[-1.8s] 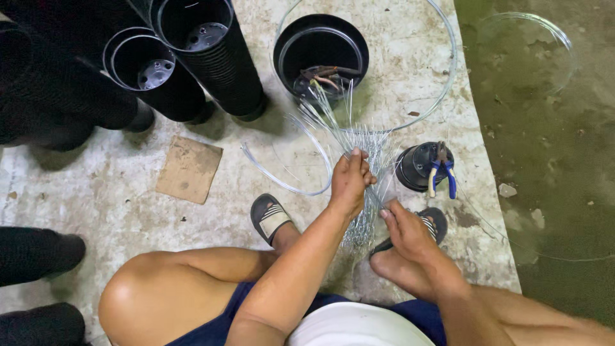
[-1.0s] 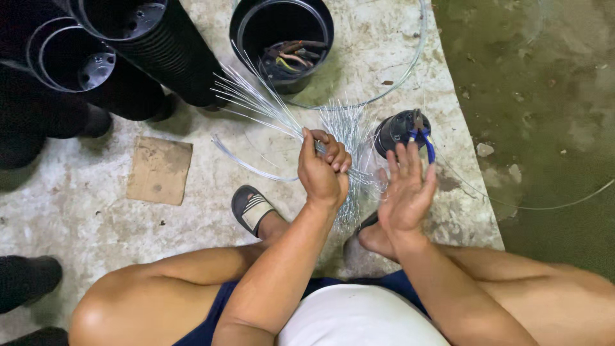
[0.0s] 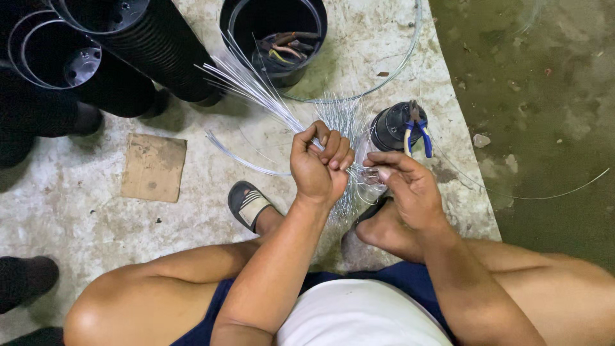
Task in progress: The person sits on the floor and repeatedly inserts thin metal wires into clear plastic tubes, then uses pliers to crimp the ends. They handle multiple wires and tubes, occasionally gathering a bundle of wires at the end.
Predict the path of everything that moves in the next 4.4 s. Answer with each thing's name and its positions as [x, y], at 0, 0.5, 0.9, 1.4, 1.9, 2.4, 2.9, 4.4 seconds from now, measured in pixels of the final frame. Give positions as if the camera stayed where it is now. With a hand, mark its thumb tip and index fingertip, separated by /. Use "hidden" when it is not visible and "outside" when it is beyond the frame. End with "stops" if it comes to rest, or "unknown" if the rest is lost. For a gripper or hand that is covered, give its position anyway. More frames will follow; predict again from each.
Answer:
small bundle of hooked silver wires: [290, 121] [279, 122] [261, 114] [310, 138] [329, 172] [337, 178] [334, 175] [183, 170]
thick bundle of hooked silver wires: hidden hidden hidden [353, 167] [358, 170] [359, 168] [360, 165] [399, 193]
left hand: [311, 125]/[320, 142] [301, 123]/[312, 143] [286, 121]/[298, 140] [319, 149]/[325, 163] [339, 190]/[336, 187] [348, 196]/[347, 194] [343, 191]/[347, 188] [196, 170]/[206, 169]
right hand: [379, 172]/[369, 157] [393, 142]/[372, 127] [356, 161]/[356, 160] [350, 185]/[350, 188] [354, 186]/[355, 187] [348, 180]/[354, 183] [352, 182]/[352, 185] [397, 209]/[403, 223]

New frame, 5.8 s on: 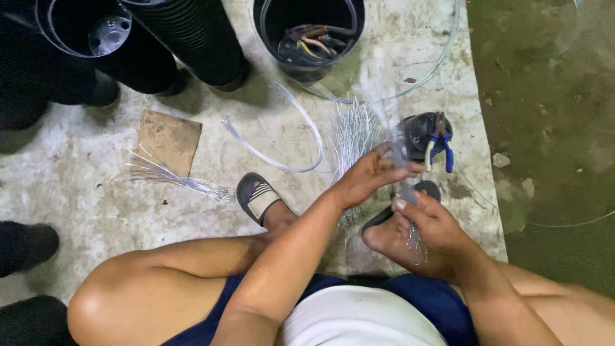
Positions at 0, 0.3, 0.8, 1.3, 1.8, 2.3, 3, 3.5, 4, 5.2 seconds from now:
thick bundle of hooked silver wires: [400, 163] [334, 137] [332, 136] [332, 129] [334, 128] [360, 117] [346, 126] [347, 124] [351, 131] [317, 132]
left hand: [397, 166]/[397, 143] [340, 117]/[353, 134] [352, 129]/[368, 142] [389, 143]/[404, 162] [405, 152]/[417, 151] [419, 162]/[416, 136] [391, 140]/[401, 116] [386, 168]/[402, 113] [393, 160]/[407, 118] [326, 115]/[345, 136]
right hand: [399, 209]/[397, 216] [447, 165]/[416, 161] [465, 170]/[421, 144] [473, 168]/[431, 136] [436, 167]/[417, 146] [417, 168]/[402, 176] [421, 175]/[412, 171] [424, 180]/[417, 170] [413, 176]/[417, 160] [483, 190]/[465, 158]

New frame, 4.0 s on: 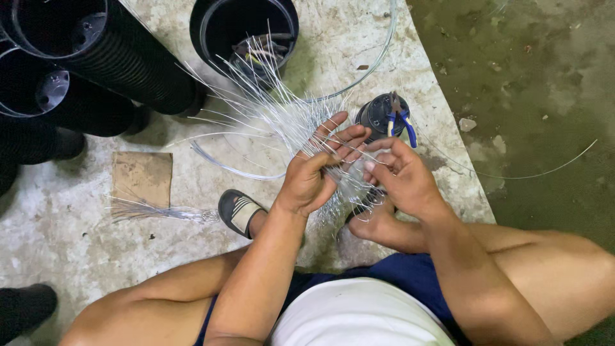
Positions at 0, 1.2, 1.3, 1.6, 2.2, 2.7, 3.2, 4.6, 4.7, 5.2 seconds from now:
thick bundle of hooked silver wires: [298, 137] [262, 146] [260, 146] [252, 151] [261, 148] [250, 137] [270, 131] [265, 179] [259, 178] [215, 178]
left hand: [338, 157]/[344, 115] [267, 128]/[289, 144] [268, 129]/[290, 147] [266, 133]/[288, 156] [278, 137]/[301, 156] [265, 131]/[291, 151] [293, 136]/[312, 159] [242, 141]/[245, 158] [233, 151]/[240, 164] [203, 164]/[207, 166]
right hand: [368, 167]/[369, 152] [424, 168]/[406, 141] [428, 168]/[405, 133] [408, 143]/[375, 118] [374, 152]/[353, 129] [328, 182]/[324, 157] [326, 178]/[323, 145] [338, 202]/[339, 202] [335, 191]/[335, 186] [255, 188]/[257, 184]

